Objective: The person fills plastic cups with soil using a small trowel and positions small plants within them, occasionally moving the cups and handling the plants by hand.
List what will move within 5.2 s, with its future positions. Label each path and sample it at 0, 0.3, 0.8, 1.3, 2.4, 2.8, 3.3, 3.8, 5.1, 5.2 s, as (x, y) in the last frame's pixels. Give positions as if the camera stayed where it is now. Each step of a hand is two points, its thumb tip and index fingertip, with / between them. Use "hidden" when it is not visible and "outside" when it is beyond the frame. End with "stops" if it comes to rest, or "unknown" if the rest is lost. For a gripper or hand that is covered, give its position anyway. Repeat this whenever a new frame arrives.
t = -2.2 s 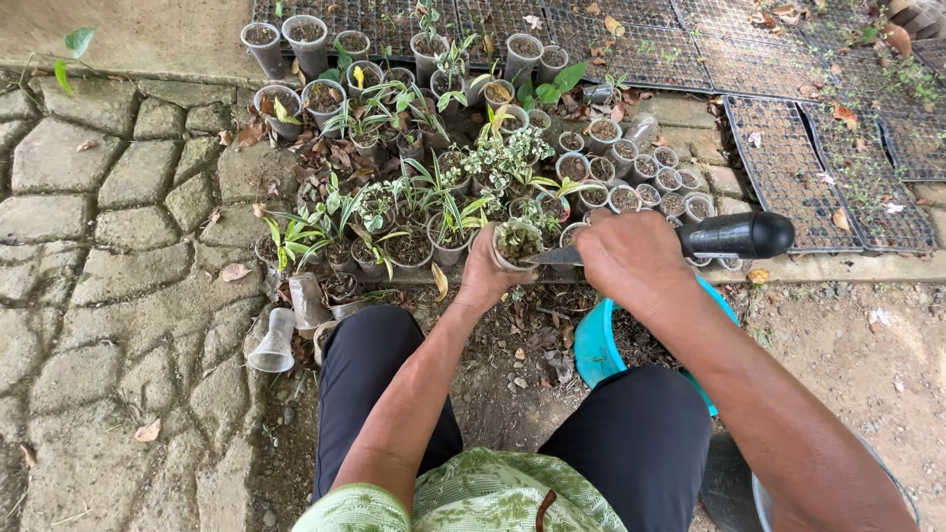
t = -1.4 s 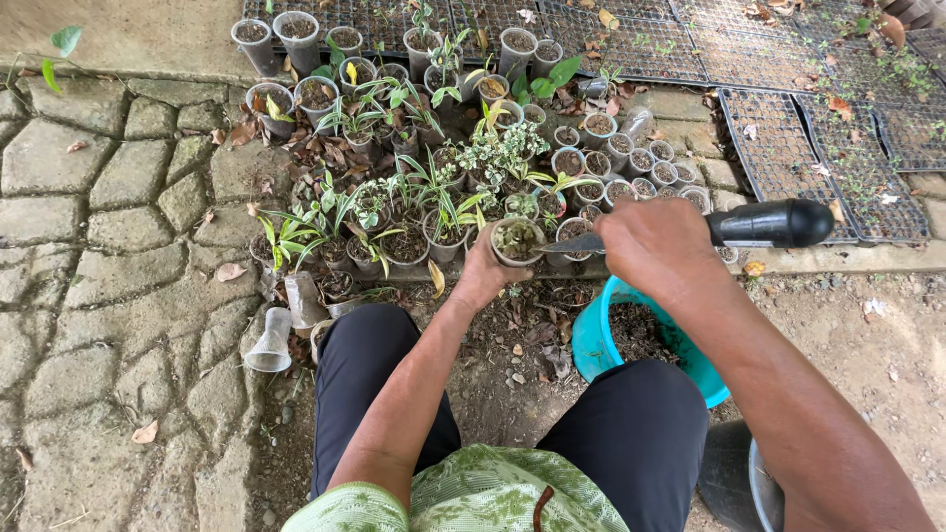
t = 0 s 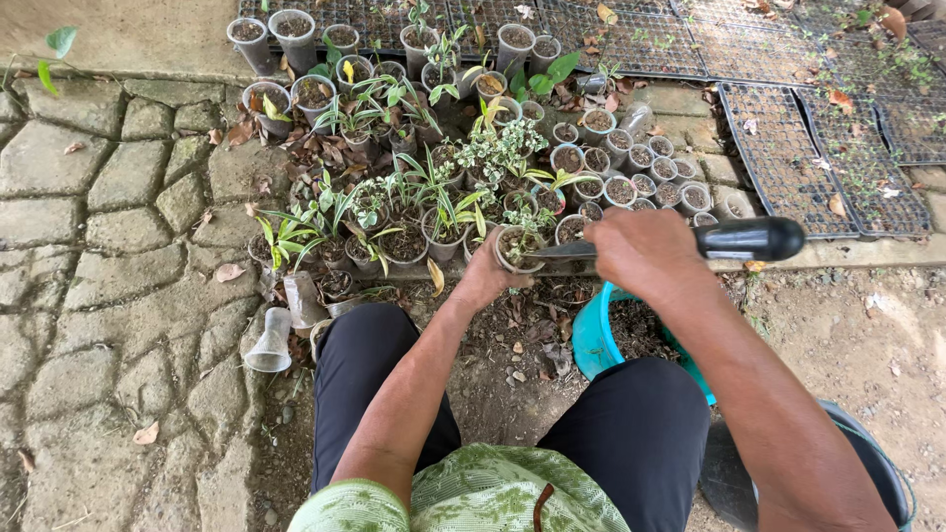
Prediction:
clear plastic cup with small variegated plant: (519, 250) (522, 252) (522, 255) (526, 250) (531, 258) (523, 253) (506, 260) (501, 286) (550, 268) (551, 270)
small trowel with black handle: (668, 244) (686, 237) (690, 243) (701, 249) (697, 249) (638, 276) (554, 295) (529, 347) (510, 347) (510, 347)
left hand: (534, 285)/(517, 229) (532, 291)/(520, 230) (529, 294)/(524, 234) (529, 290)/(525, 233) (531, 295)/(532, 235) (528, 287)/(524, 233) (515, 292)/(498, 247) (501, 326)/(497, 283) (551, 312)/(536, 258) (555, 313)/(535, 254)
right hand: (610, 254)/(598, 249) (631, 239)/(619, 236) (630, 241)/(622, 240) (638, 252)/(626, 240) (643, 244)/(619, 235) (598, 263)/(599, 255) (545, 290)/(543, 287) (508, 347)/(505, 333) (546, 273)/(529, 263) (546, 275)/(528, 263)

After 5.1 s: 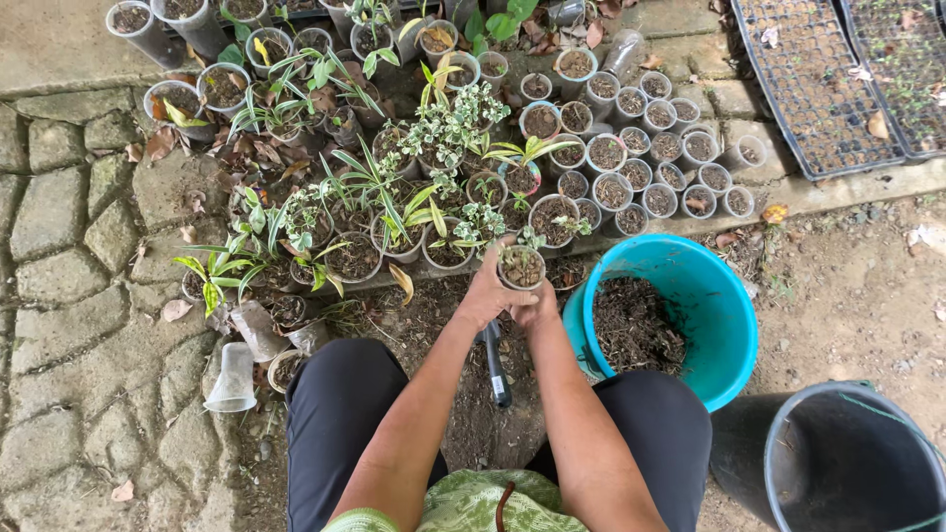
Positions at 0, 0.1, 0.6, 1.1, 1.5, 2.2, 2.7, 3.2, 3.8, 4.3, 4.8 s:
clear plastic cup with small variegated plant: (520, 267) (521, 271) (472, 296) (452, 298) (446, 298) stops
small trowel with black handle: (492, 347) (492, 347) (492, 347) (492, 347) (492, 347) (485, 341) (493, 345) (479, 347) (514, 327) (659, 261) (655, 343)
left hand: (534, 305)/(514, 240) (538, 306)/(512, 237) (488, 318)/(456, 269) (477, 323)/(445, 274) (467, 325)/(440, 276) (466, 337)/(434, 314) (471, 369)/(453, 353) (480, 380)/(465, 360) (512, 311)/(516, 302) (634, 255)/(624, 256) (568, 304)/(579, 254)
right hand: (528, 255)/(508, 246) (528, 258)/(507, 247) (489, 278)/(473, 290) (472, 283)/(465, 294) (463, 288)/(457, 289) (489, 316)/(502, 314) (495, 333)/(521, 331) (491, 334)/(500, 340) (517, 316)/(500, 324) (638, 242)/(642, 228) (618, 327)/(618, 330)

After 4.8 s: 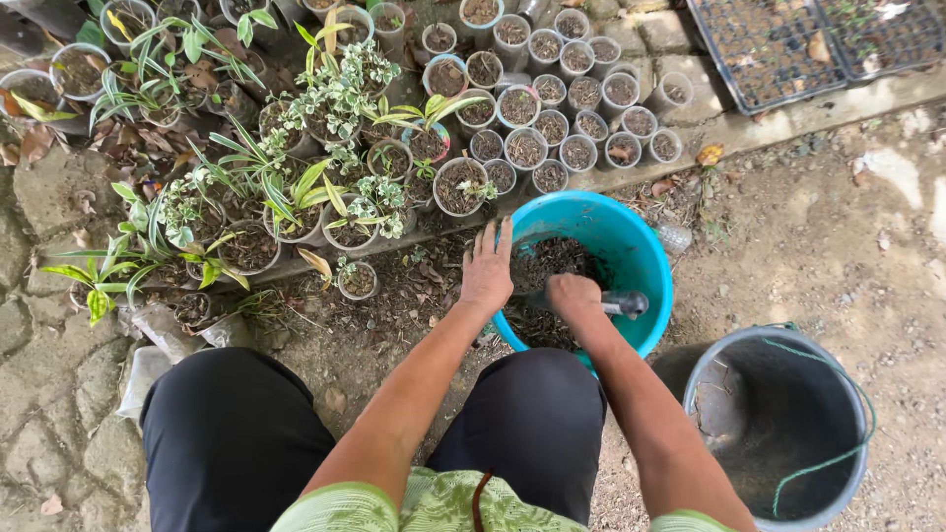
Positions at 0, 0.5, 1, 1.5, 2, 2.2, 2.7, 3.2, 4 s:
small trowel with black handle: (579, 301) (579, 290) (599, 278) (574, 294) (568, 317) (582, 314) (634, 294) (630, 293) (649, 298)
left hand: (499, 269)/(505, 216) (491, 279)/(498, 224) (490, 282)/(495, 224) (516, 281)/(511, 266) (513, 295)/(498, 251) (519, 282)/(510, 250) (576, 267)/(550, 211) (574, 269)/(566, 219) (561, 238)/(560, 215)
right hand: (556, 287)/(559, 290) (554, 276)/(556, 278) (576, 252)/(577, 258) (558, 271)/(559, 273) (538, 302)/(548, 312) (554, 298)/(561, 310) (613, 278)/(620, 280) (610, 274)/(616, 278) (627, 275)/(632, 289)

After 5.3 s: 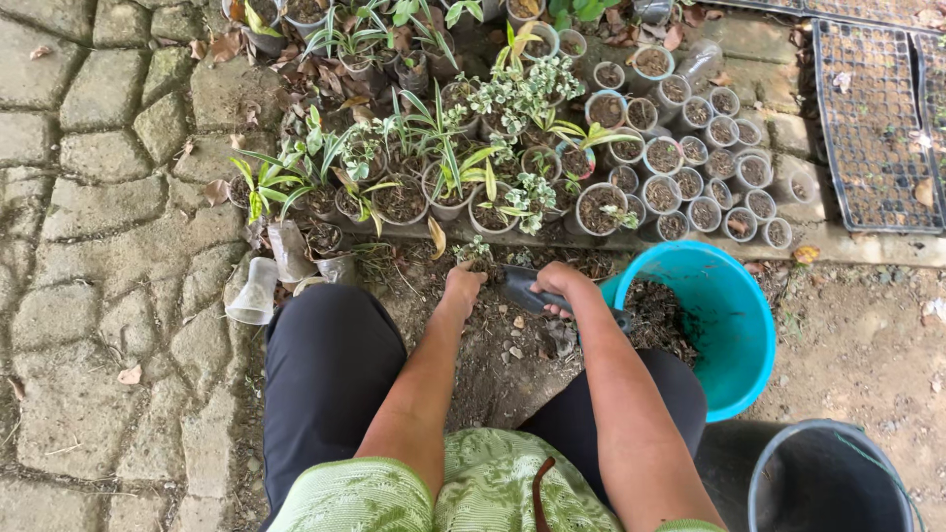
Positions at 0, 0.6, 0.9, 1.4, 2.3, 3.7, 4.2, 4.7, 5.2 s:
clear plastic cup with small variegated plant: (475, 266) (475, 266) (475, 266) (475, 266) (475, 266) (475, 266) (475, 266) (466, 268) (456, 270)
small trowel with black handle: (559, 301) (539, 300) (540, 299) (536, 299) (541, 305) (550, 310) (555, 309) (546, 310) (527, 322)
left hand: (492, 269)/(477, 252) (474, 263)/(472, 246) (479, 273)/(453, 250) (463, 272)/(454, 251) (466, 264)/(460, 252) (493, 297)/(459, 251) (492, 291)/(464, 250) (482, 291)/(457, 252) (469, 291)/(439, 255)
right hand: (526, 286)/(534, 299) (528, 278)/(531, 285) (522, 285)/(525, 278) (522, 285)/(526, 276) (528, 289)/(527, 287) (538, 292)/(533, 288) (537, 294)/(537, 289) (520, 288)/(526, 274) (506, 304)/(511, 307)

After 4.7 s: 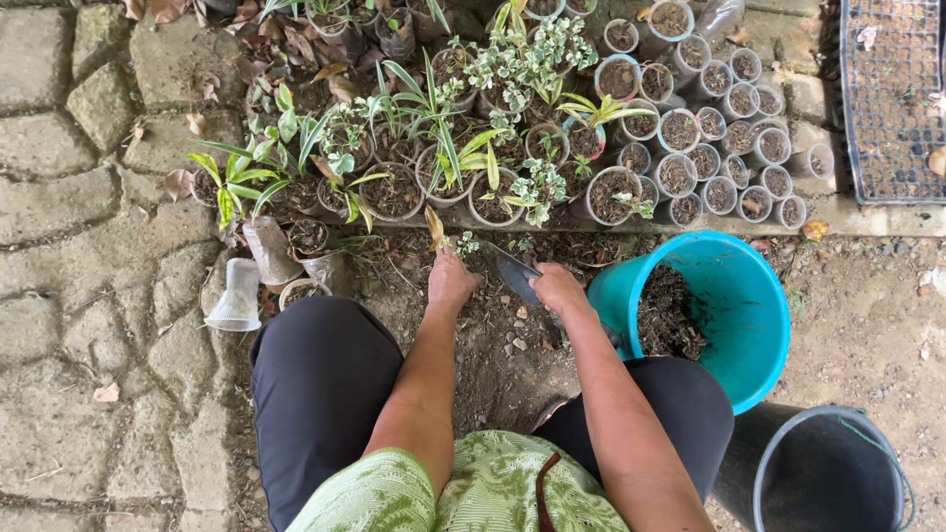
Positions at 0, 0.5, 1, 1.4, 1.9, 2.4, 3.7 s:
clear plastic cup with small variegated plant: (466, 257) (454, 260) (478, 249) (554, 240) (605, 259) (611, 270) (590, 271)
small trowel with black handle: (550, 297) (529, 308) (510, 306) stops
left hand: (480, 274)/(452, 233) (466, 275)/(433, 236) (488, 271)/(446, 219) (532, 257)/(533, 180) (573, 227)/(576, 190) (582, 238)/(584, 219) (575, 293)/(587, 190)
right hand: (522, 272)/(526, 256) (506, 287)/(511, 290) (501, 262)/(495, 273) (550, 204)/(521, 195) (575, 188)/(555, 186) (578, 194)/(551, 189) (567, 204)/(535, 204)

